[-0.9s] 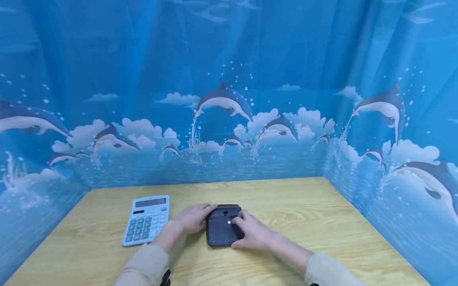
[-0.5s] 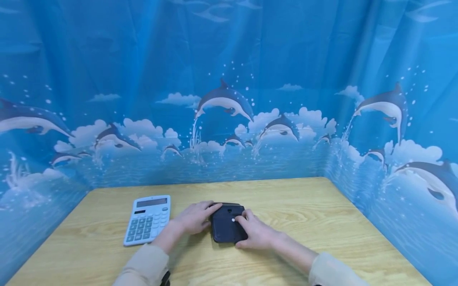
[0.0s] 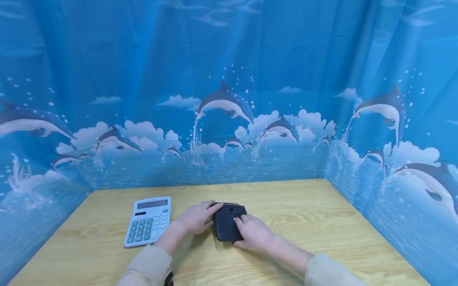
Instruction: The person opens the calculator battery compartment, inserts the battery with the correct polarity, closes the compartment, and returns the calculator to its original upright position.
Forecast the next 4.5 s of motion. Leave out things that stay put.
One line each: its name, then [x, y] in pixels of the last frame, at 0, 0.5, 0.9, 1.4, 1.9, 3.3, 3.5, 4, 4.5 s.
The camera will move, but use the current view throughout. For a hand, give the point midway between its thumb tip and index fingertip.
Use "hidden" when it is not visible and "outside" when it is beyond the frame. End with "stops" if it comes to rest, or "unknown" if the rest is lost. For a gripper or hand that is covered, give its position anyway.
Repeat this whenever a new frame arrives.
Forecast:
black calculator: [230, 222] [233, 219] [236, 216] [235, 209] [232, 205] [231, 197] [227, 197] [223, 197] [223, 206]
left hand: [218, 214] [219, 214] [219, 213] [218, 210] [216, 205] [209, 207] [209, 203] [207, 204] [207, 209]
right hand: [234, 231] [227, 232] [227, 226] [228, 215] [229, 207] [249, 192] [245, 195] [241, 198] [237, 212]

